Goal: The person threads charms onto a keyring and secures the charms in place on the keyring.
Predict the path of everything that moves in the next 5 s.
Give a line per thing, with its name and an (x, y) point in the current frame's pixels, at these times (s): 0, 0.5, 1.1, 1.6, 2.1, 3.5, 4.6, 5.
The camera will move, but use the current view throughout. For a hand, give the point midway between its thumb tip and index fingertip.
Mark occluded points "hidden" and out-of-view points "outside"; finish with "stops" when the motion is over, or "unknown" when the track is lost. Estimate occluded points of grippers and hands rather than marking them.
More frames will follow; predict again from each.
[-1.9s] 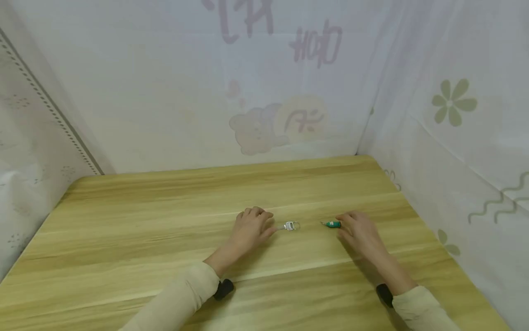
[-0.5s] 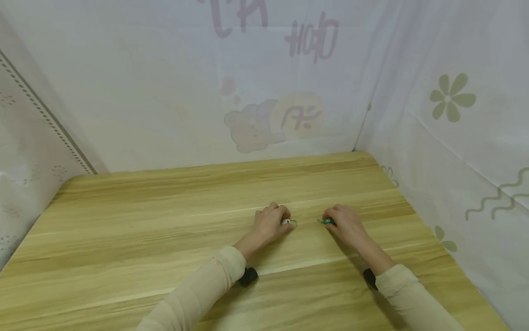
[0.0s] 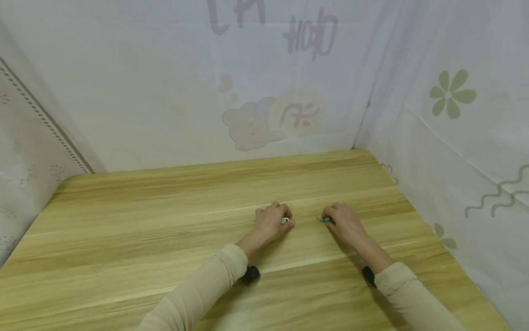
silver key on a keyring: (285, 220) (285, 220) (292, 222) (298, 224) (306, 225) (308, 229) (306, 225) (305, 230)
green bottle-shaped charm: (326, 219) (326, 219) (329, 218) (323, 218) (314, 222) hidden hidden hidden
left hand: (286, 223) (285, 224) (285, 222) (292, 224) (298, 221) (301, 223) stops
right hand: (319, 223) (319, 223) (322, 222) (314, 222) (305, 225) (305, 231) (307, 227) (306, 226)

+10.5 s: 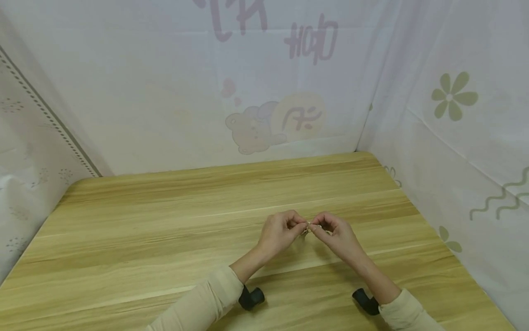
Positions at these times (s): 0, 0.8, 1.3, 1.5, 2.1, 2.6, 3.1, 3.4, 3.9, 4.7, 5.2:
left hand: (301, 227) (298, 226) (302, 229) (302, 230) (300, 230) (298, 231) (295, 229) (293, 228) (290, 227) (287, 228) (287, 230)

